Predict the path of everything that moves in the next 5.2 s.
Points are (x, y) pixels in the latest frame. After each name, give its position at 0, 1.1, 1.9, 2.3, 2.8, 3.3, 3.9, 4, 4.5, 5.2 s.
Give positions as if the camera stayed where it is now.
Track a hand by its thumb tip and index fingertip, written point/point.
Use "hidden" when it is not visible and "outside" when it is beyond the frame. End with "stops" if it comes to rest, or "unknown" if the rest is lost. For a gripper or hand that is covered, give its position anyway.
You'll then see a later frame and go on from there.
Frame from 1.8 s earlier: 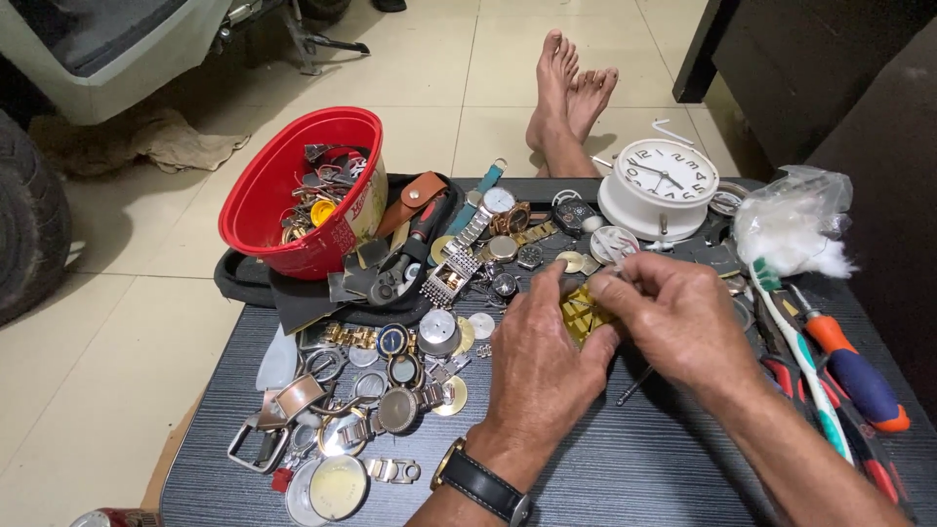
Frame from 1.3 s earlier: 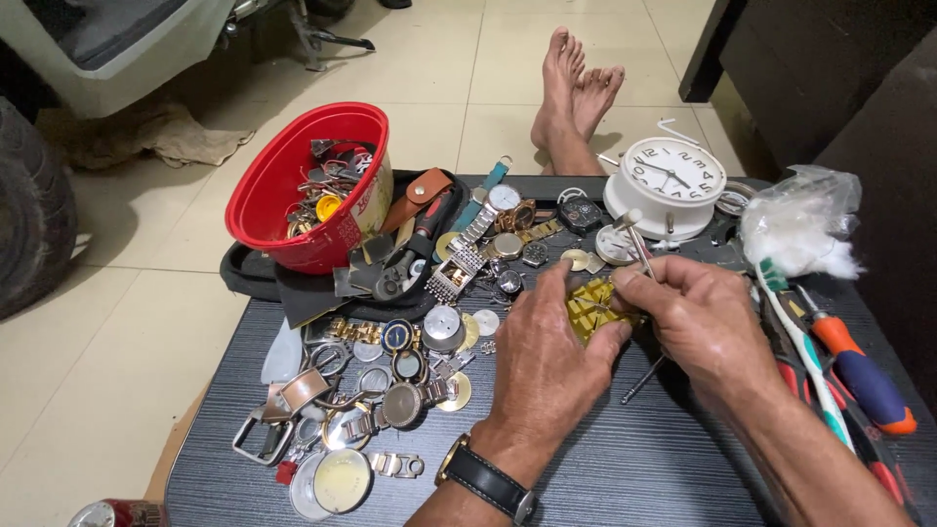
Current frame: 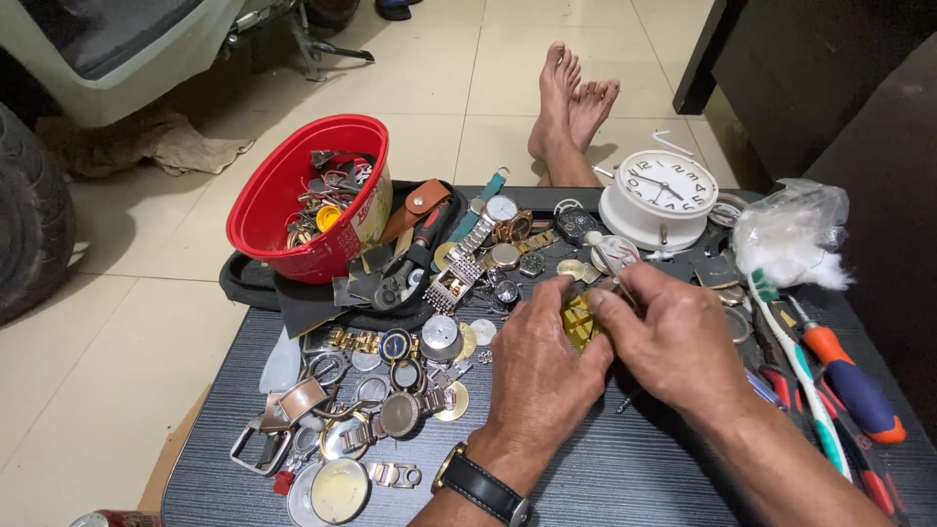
small metal hammer: (615, 275) (601, 264) (673, 236) (672, 245) (634, 309) stops
yellow slotted holder block: (581, 321) (583, 317) (619, 327) (619, 327) (619, 327) (619, 327) (604, 311) (601, 312) stops
thin silver watch band: (581, 321) hidden (626, 326) (626, 326) (624, 323) (615, 318) (605, 313) (601, 314) stops
small metal pin punch: hidden hidden (607, 294) (610, 292) (604, 288) (611, 295) (571, 274) (556, 279) (549, 288) (544, 286)
left hand: (599, 341)/(569, 286) (603, 316)/(592, 292) (602, 304)/(599, 295) (605, 306)/(601, 297) (605, 303)/(602, 288) (611, 309)/(610, 295) (582, 291)/(580, 267) (572, 293)/(565, 274) (565, 299)/(558, 289) (558, 299)/(551, 285)
right hand: (600, 302)/(609, 316) (610, 294)/(597, 294) (700, 268)/(696, 248) (687, 278)/(670, 294) (602, 349)/(624, 326) (609, 347)/(622, 322) (594, 342)/(616, 332) stops

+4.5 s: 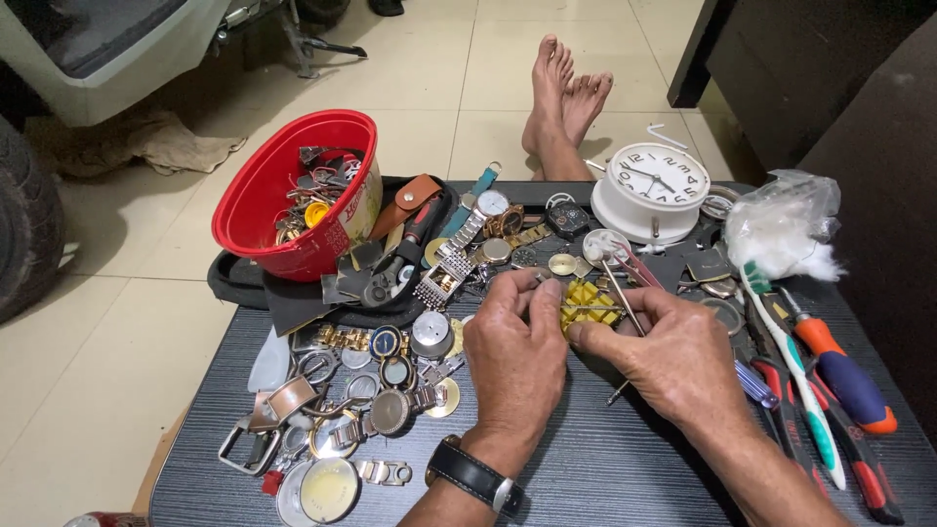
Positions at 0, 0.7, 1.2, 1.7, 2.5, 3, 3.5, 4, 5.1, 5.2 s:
small metal hammer: (624, 299) (623, 300) (622, 300) (622, 302) (622, 301) (623, 299) (622, 302) (618, 265) (639, 268) (639, 286)
small metal pin punch: (539, 280) (534, 278) (554, 279) (532, 282) (538, 280) (539, 278) (563, 280) (568, 279) (567, 282) (553, 280)
left hand: (555, 290)/(548, 281) (548, 290)/(541, 277) (557, 292)/(552, 283) (547, 292)/(539, 281) (551, 292)/(543, 284) (551, 290)/(545, 284) (564, 294)/(560, 273) (565, 295)/(566, 283) (566, 296)/(566, 286) (558, 295)/(559, 297)
right hand: (579, 338)/(609, 323) (580, 339)/(607, 327) (581, 338)/(606, 329) (579, 341)/(605, 327) (582, 338)/(606, 327) (582, 338)/(606, 327) (588, 338)/(608, 320) (640, 291)/(633, 271) (636, 299)/(625, 301) (622, 320)/(628, 306)

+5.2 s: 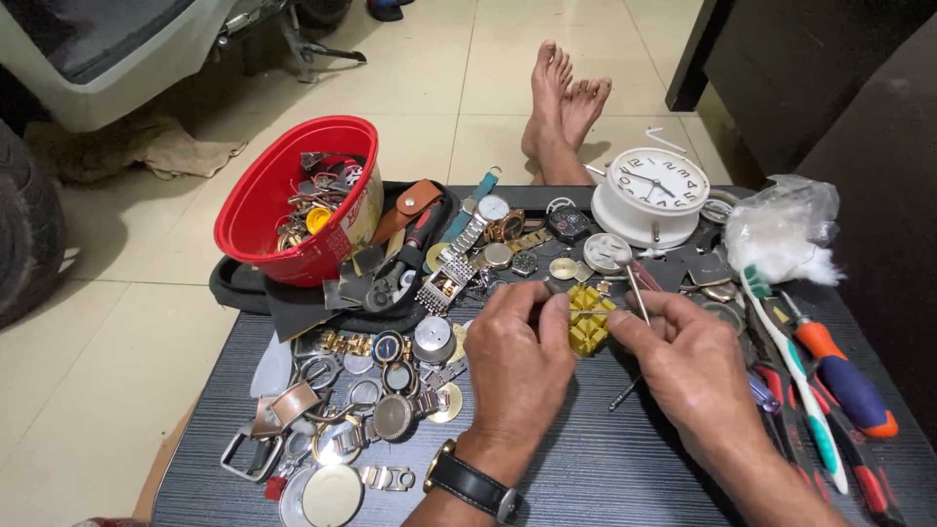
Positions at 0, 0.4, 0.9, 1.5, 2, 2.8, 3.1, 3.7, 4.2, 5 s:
small metal hammer: (637, 291) (624, 296) stops
small metal pin punch: (550, 287) (542, 291) (529, 288) (529, 287) (533, 290) (547, 293) (542, 292) (541, 294) (546, 295) (558, 289)

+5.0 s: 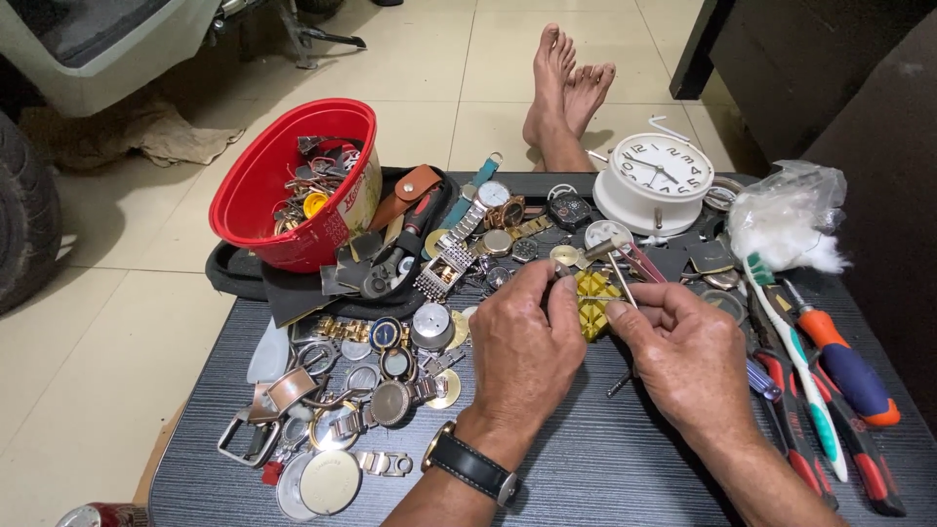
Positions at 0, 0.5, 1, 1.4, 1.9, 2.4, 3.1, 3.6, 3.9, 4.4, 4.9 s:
small metal hammer: (622, 281) (621, 278) (618, 253) (634, 226) (629, 235) (641, 232) (659, 214) (633, 271) stops
small metal pin punch: (561, 269) (571, 265) (575, 266) (577, 265) (582, 268) (582, 268) (582, 270) (581, 269) (567, 264) (528, 254) hidden
left hand: (564, 284)/(567, 280) (572, 280)/(575, 281) (575, 283)/(575, 275) (576, 282)/(576, 272) (579, 284)/(579, 277) (577, 287)/(581, 278) (579, 286)/(580, 278) (577, 286)/(577, 275) (569, 282)/(570, 278) (541, 279)/(518, 230) (597, 316)/(560, 246)
right hand: (618, 318)/(626, 303) (618, 313)/(622, 301) (643, 281)/(631, 269) (655, 257)/(638, 250) (658, 266)/(654, 259) (680, 264)/(666, 250) (687, 260)/(681, 230) (621, 308)/(621, 302) (625, 308)/(619, 317) (623, 309)/(622, 315) (621, 305)/(616, 308)

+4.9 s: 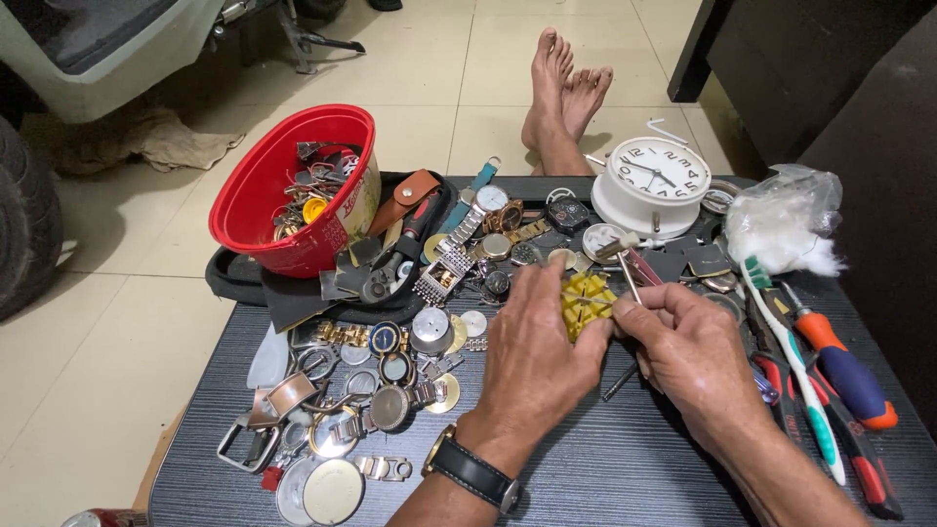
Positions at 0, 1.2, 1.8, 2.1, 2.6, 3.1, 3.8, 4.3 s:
left hand: (597, 322)/(560, 252) (561, 298)/(567, 285) (562, 302)/(566, 297) (563, 307)/(564, 299) (562, 306)/(567, 302) (555, 294)/(561, 281) (554, 279)/(549, 273) (549, 271)/(556, 273)
right hand: (621, 310)/(616, 314) (627, 301)/(619, 291) (625, 296)/(618, 296) (622, 293)/(617, 300) (623, 296)/(621, 304) (599, 298)/(617, 305) (597, 295)/(612, 312) (599, 295)/(616, 298)

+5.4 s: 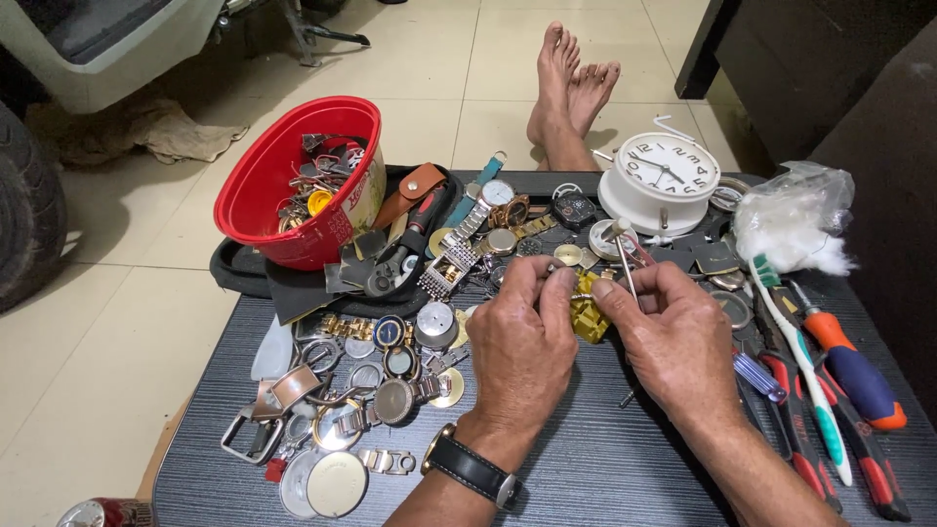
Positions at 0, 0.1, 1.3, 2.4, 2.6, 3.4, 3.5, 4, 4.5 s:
small metal hammer: (627, 271) (627, 271) (622, 267) (614, 274) (615, 272) (623, 255) (628, 253) (636, 243) (628, 253)
thin silver watch band: (583, 296) (583, 296) (586, 288) hidden hidden (607, 291) stops
small metal pin punch: (552, 268) (552, 268) (548, 256) (559, 258) (568, 260) (584, 258) stops
left hand: (563, 271)/(564, 271) (561, 271)/(563, 273) (558, 258)/(557, 258) (565, 266)/(559, 253) (577, 265)/(571, 253) (586, 268)/(583, 259) (586, 275)/(579, 261) stops
right hand: (599, 293)/(617, 298) (600, 294)/(616, 299) (608, 296)/(620, 296) (589, 301)/(594, 281) (590, 299)/(596, 281) (628, 281)/(614, 269) (635, 286)/(639, 264) (662, 271)/(654, 254) (654, 285)/(646, 258)

